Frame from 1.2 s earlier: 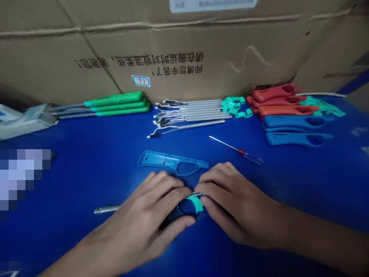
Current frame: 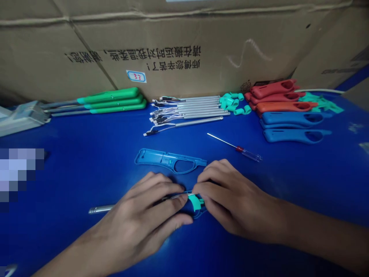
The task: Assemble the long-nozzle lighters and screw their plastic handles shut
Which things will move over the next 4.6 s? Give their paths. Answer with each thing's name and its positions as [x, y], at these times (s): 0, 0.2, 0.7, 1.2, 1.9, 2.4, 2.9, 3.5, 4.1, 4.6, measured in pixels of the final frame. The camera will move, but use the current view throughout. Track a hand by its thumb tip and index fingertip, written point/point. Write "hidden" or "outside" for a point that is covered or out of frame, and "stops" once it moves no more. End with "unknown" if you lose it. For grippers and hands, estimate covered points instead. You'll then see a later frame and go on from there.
open blue lighter body with metal nozzle and green trigger: [183, 205] [184, 205] [183, 205] [184, 206] [183, 206] [186, 205] [184, 205] [184, 204] [185, 202] [187, 185]
left hand: [185, 217]/[189, 204] [187, 217]/[188, 204] [187, 217]/[189, 200] [188, 217]/[190, 201] [187, 217]/[189, 201] [185, 217]/[198, 197] [186, 214]/[189, 199] [185, 216]/[181, 202] [185, 216]/[181, 197] [193, 195]/[196, 182]
right hand: [204, 195]/[196, 197] [205, 196]/[197, 199] [206, 198]/[201, 202] [201, 212]/[198, 201] [201, 210]/[200, 203] [203, 209]/[201, 199] [204, 211]/[198, 204] [204, 216]/[198, 213] [202, 211]/[200, 213] [202, 195]/[200, 192]

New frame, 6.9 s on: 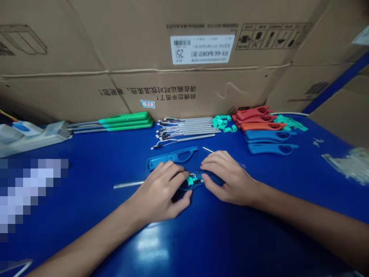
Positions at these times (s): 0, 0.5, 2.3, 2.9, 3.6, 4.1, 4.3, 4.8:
clear lighter gas tank: hidden hidden [272, 191] [210, 165] [218, 165] [216, 165] [216, 166] [216, 162]
small screwdriver with red translucent handle: [227, 158] [227, 158] [227, 158] [227, 158] [227, 158] [227, 158] [224, 156] [227, 149]
left hand: [189, 190]/[192, 178] [183, 193]/[189, 180] [180, 191]/[185, 175] [180, 193]/[187, 183] [179, 192]/[187, 182] [179, 192]/[187, 183] [180, 193]/[187, 183] [182, 193]/[183, 179]
right hand: [204, 175]/[200, 174] [223, 156]/[220, 158] [258, 182]/[257, 179] [211, 174]/[226, 170] [219, 160]/[218, 160] [217, 162]/[208, 158] [216, 165]/[209, 161] [217, 166]/[213, 165]

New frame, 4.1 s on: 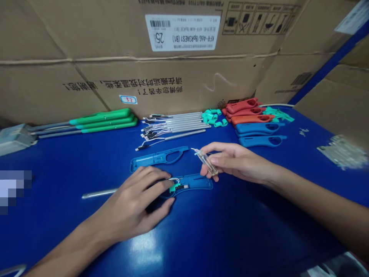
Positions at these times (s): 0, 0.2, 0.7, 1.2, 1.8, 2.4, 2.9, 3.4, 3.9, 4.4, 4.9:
open blue lighter body with metal nozzle and green trigger: [168, 187] [168, 186] [167, 190] [176, 210] [177, 209] [177, 202] [178, 199] [177, 199] [175, 203] [175, 205] [177, 202]
small screwdriver with red translucent handle: [216, 155] [216, 154] [218, 146] stops
left hand: [169, 196]/[177, 186] [170, 197]/[177, 186] [171, 197]/[172, 182] [181, 218]/[187, 200] [182, 217]/[187, 201] [177, 210]/[186, 203] [175, 203]/[182, 204] [181, 205]/[175, 191] [183, 207]/[176, 200] [173, 205]/[174, 203] [173, 200]/[178, 202]
right hand: [207, 161]/[199, 156] [207, 165]/[200, 160] [208, 165]/[204, 164] [196, 193]/[179, 185] [192, 210]/[177, 195] [196, 197]/[179, 187] [194, 188]/[176, 183] [193, 199]/[176, 192] [190, 215]/[182, 200] [191, 210]/[185, 204] [192, 209]/[192, 208]

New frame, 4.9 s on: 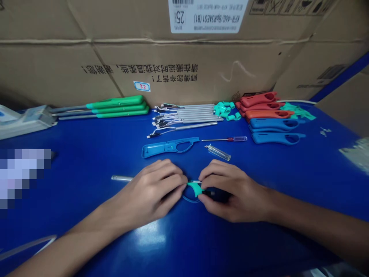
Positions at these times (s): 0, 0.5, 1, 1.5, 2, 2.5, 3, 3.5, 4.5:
left hand: [183, 186]/[188, 189] [184, 186]/[190, 188] [189, 191]/[193, 179] [190, 188]/[191, 183] [187, 189]/[190, 189] [191, 187]/[191, 190] [197, 192]/[192, 192] [194, 196]/[194, 192] [190, 192]/[190, 189]
right hand: [202, 197]/[202, 195] [204, 196]/[205, 197] [202, 197]/[203, 199] [202, 196]/[197, 194] [202, 196]/[198, 195] [202, 197]/[197, 194] [203, 201]/[198, 197] [210, 216]/[195, 186] [215, 183]/[191, 181]

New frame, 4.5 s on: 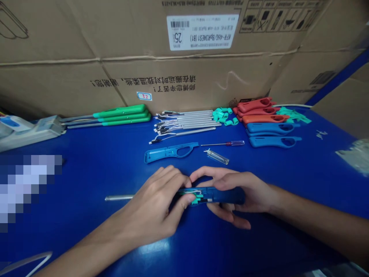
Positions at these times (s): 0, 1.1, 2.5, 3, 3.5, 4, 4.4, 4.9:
open blue lighter body with metal nozzle and green trigger: [189, 196] [190, 198] [259, 200] [259, 200] [207, 200] [184, 198] [180, 193] [180, 193]
clear lighter gas tank: [217, 157] [217, 157] [217, 157] [217, 157] [217, 157] [217, 160] [214, 165] [210, 184]
left hand: [190, 195]/[191, 193] [194, 197]/[192, 193] [258, 199]/[253, 198] [255, 198]/[257, 196] [212, 197]/[209, 199] [193, 193]/[190, 197] [188, 189]/[190, 192] [183, 189]/[190, 191]
right hand: [212, 185]/[191, 184] [206, 190]/[189, 185] unknown

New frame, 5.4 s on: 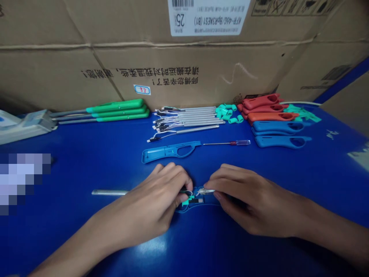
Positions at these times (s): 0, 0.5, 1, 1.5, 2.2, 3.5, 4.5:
clear lighter gas tank: [210, 191] [210, 192] [236, 191] [224, 213] hidden [219, 210] [226, 188]
left hand: [180, 193]/[188, 198] [180, 193]/[189, 197] [182, 191]/[188, 193] [184, 192]/[188, 188] [182, 195]/[189, 186] [185, 196]/[189, 187] [190, 195]/[192, 195]
right hand: [220, 195]/[203, 195] [220, 197]/[204, 199] [233, 169]/[223, 182] [206, 192]/[212, 205] [201, 191]/[202, 199] [195, 189]/[195, 188] [224, 205]/[219, 190]

